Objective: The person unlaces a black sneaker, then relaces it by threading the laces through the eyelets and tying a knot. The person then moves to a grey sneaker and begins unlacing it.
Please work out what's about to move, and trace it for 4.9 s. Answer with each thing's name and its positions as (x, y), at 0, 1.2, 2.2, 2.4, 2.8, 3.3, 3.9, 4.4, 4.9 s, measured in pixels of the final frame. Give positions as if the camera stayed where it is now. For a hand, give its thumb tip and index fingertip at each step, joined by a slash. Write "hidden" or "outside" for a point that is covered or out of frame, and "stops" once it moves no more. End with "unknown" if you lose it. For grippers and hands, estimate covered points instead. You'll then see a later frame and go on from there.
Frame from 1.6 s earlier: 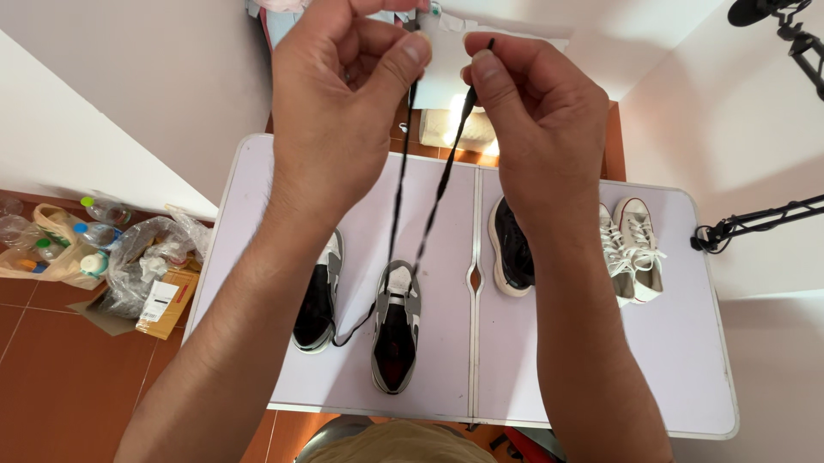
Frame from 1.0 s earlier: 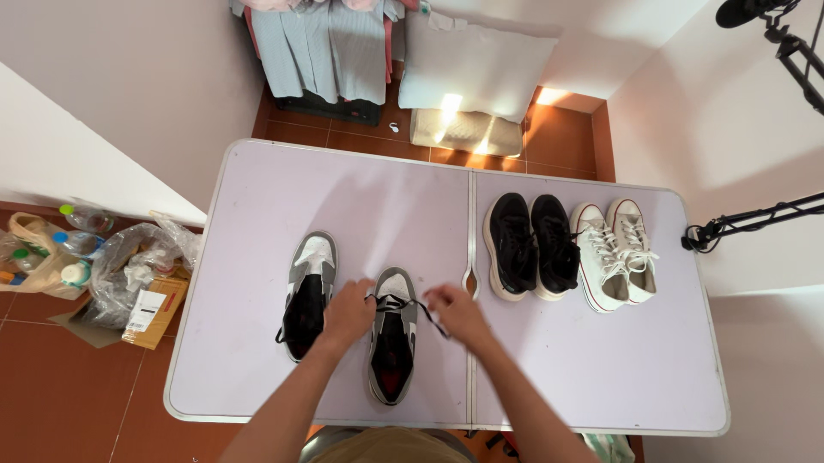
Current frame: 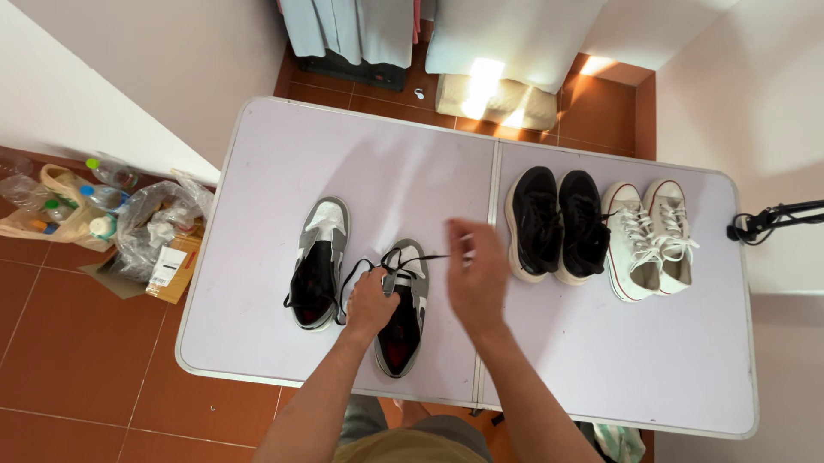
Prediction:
grey and white sneaker: (403, 309) (393, 318) (420, 333) (420, 333) (420, 333) (420, 333) (420, 333) (433, 319) (430, 321)
black shoelace: (404, 264) (380, 273) (370, 307) (377, 318) (373, 322) (393, 312) (388, 316) (373, 308) (374, 312)
left hand: (395, 294)/(383, 274) (351, 248)/(352, 250) (315, 418)/(310, 418) (308, 429)/(302, 427) (344, 363)/(345, 335) (415, 295)/(426, 311) (371, 248)/(371, 254) (423, 292)/(425, 279) (430, 287)/(426, 289)
right hand: (454, 240)/(454, 236) (407, 309)/(422, 284) (374, 279)/(381, 280) (364, 310)/(369, 305) (402, 296)/(401, 283) (441, 274)/(446, 266) (406, 336)/(408, 329) (447, 299)/(448, 285) (443, 301)/(444, 287)

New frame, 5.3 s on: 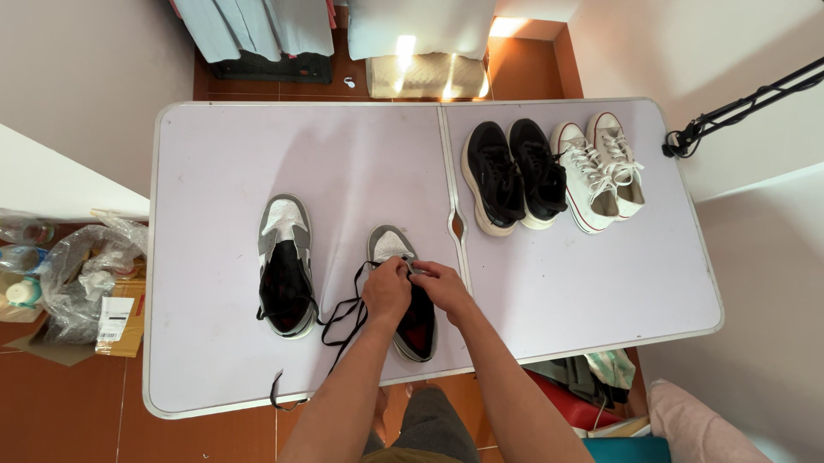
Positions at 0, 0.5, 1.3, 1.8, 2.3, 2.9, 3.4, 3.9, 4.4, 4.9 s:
grey and white sneaker: (408, 295) (411, 278) (406, 280) (400, 283) stops
black shoelace: (350, 306) (403, 256) (411, 257) (427, 266) (430, 265) (376, 267) (375, 283) (367, 292) (349, 291) (394, 263)
left hand: (402, 268)/(403, 270) (401, 293)/(389, 259) (398, 278)/(383, 265) (385, 269)/(382, 260) (382, 267)/(382, 263) (5, 206)/(23, 227) (290, 399)/(277, 407) (279, 377)/(266, 381) (113, 347)/(119, 354) (384, 259)/(385, 252)
right hand: (415, 276)/(413, 264) (471, 238)/(469, 236) (467, 237)/(463, 235) (400, 266)/(401, 265) (395, 268)/(399, 252) (415, 280)/(421, 269) (416, 277)/(422, 265) (412, 280)/(419, 268) (413, 280)/(420, 268) (407, 275)/(421, 265)

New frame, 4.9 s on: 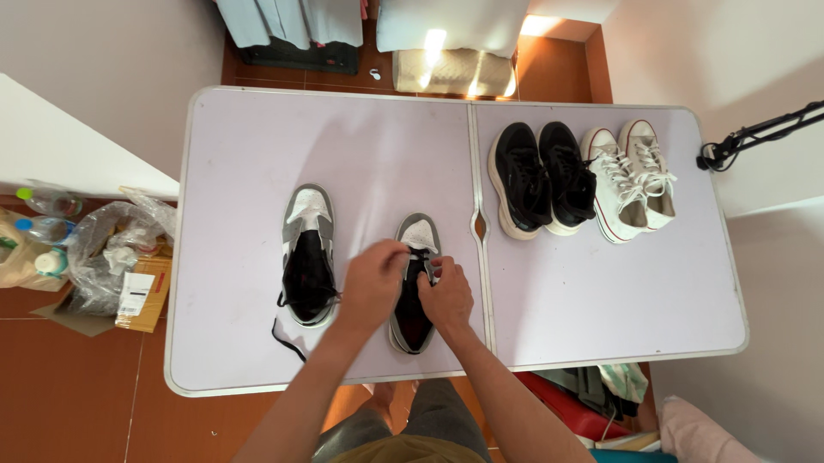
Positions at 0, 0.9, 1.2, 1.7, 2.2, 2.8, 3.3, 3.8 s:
black shoelace: (412, 260) (362, 292) (362, 294) (363, 293) (362, 294) (428, 265) (431, 264) (417, 263)
left hand: (402, 255)/(404, 248) (418, 258)/(416, 260) (420, 264)/(416, 266) (418, 272)/(414, 269) (420, 265)/(418, 266) (407, 287)/(396, 269) (404, 284)/(395, 271) (388, 273)/(384, 273)
right hand: (422, 273)/(437, 264) (432, 268)/(432, 262) (433, 270)/(433, 265) (432, 269)/(433, 266) (430, 267)/(430, 268) (612, 254)/(611, 254) (552, 237)/(542, 224) (421, 261)/(420, 253)

